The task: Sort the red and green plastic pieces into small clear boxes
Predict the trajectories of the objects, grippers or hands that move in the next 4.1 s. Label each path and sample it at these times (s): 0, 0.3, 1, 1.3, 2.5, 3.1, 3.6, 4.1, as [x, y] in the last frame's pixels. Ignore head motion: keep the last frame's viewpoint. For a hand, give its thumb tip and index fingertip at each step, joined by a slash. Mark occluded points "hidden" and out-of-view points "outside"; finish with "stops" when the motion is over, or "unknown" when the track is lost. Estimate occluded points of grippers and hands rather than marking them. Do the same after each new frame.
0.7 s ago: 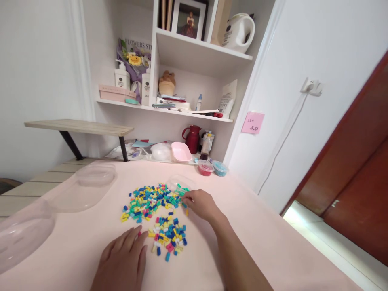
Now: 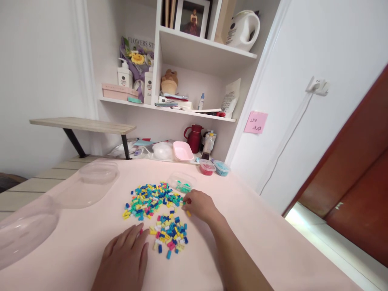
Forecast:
small green plastic piece: [184, 200] [182, 202] [185, 186] hidden hidden hidden hidden hidden
right hand: [185, 209]/[184, 204] [187, 208]/[182, 205] [187, 187]/[184, 191] [187, 200]/[183, 202] [177, 210]/[173, 211] [191, 178]/[189, 176] [173, 205]/[169, 208] [175, 205]/[167, 206]

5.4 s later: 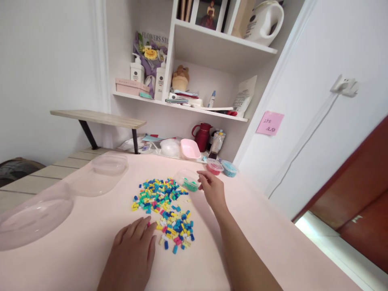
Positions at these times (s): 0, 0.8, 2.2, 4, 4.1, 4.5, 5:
right hand: [201, 176]/[197, 173] [175, 205]/[166, 203] [179, 204]/[173, 204] [182, 193]/[176, 192] [183, 194]/[176, 191] [177, 201]/[169, 196] [179, 201]/[174, 199]

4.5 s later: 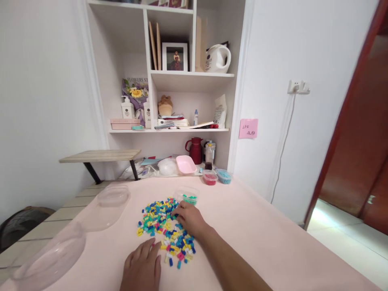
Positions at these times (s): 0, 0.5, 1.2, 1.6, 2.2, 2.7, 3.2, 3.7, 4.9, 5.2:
small green plastic piece: hidden hidden [176, 214] [177, 210] [194, 191] hidden hidden hidden hidden hidden
right hand: [179, 220]/[172, 216] [181, 220]/[176, 219] [181, 222]/[176, 218] [181, 218]/[176, 214] [196, 193]/[192, 193] [180, 221]/[176, 221] [179, 224]/[176, 225] [195, 192]/[194, 187] [167, 233]/[163, 233] [175, 221]/[169, 224]

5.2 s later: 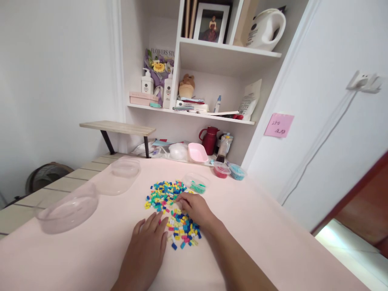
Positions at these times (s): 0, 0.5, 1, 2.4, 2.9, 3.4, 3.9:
right hand: [182, 202]/[176, 203] [177, 206]/[173, 206] [177, 206]/[173, 206] [171, 216]/[166, 219] [175, 213]/[172, 218] [174, 212]/[173, 218] [172, 216]/[171, 222]

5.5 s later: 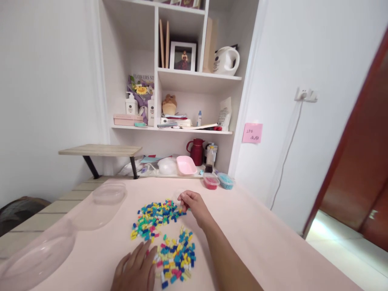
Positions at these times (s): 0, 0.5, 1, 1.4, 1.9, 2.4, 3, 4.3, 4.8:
small green plastic piece: hidden hidden [164, 231] [176, 203] hidden hidden hidden hidden hidden
small green plastic piece: hidden hidden hidden hidden hidden [180, 214] [181, 216] [185, 195] hidden
left hand: [147, 266]/[157, 250] [151, 268]/[159, 250] [150, 272]/[159, 251] stops
right hand: [181, 195]/[179, 202] [167, 231]/[169, 231] [168, 236]/[166, 236] [178, 207]/[177, 205] [190, 193]/[188, 188] [184, 214]/[181, 215] [184, 221]/[181, 220] [188, 198]/[185, 195] [179, 222]/[171, 221]

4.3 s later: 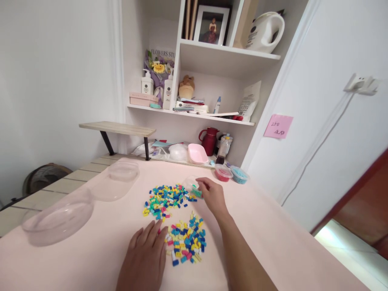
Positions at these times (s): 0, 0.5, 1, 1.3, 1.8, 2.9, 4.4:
small green plastic piece: hidden hidden hidden [180, 203] [181, 196] [206, 178] hidden
right hand: [200, 184]/[196, 181] [188, 205]/[180, 203] [187, 208]/[179, 206] [183, 213]/[179, 207] [183, 200]/[179, 201] [207, 176]/[205, 178] [183, 207]/[177, 212]

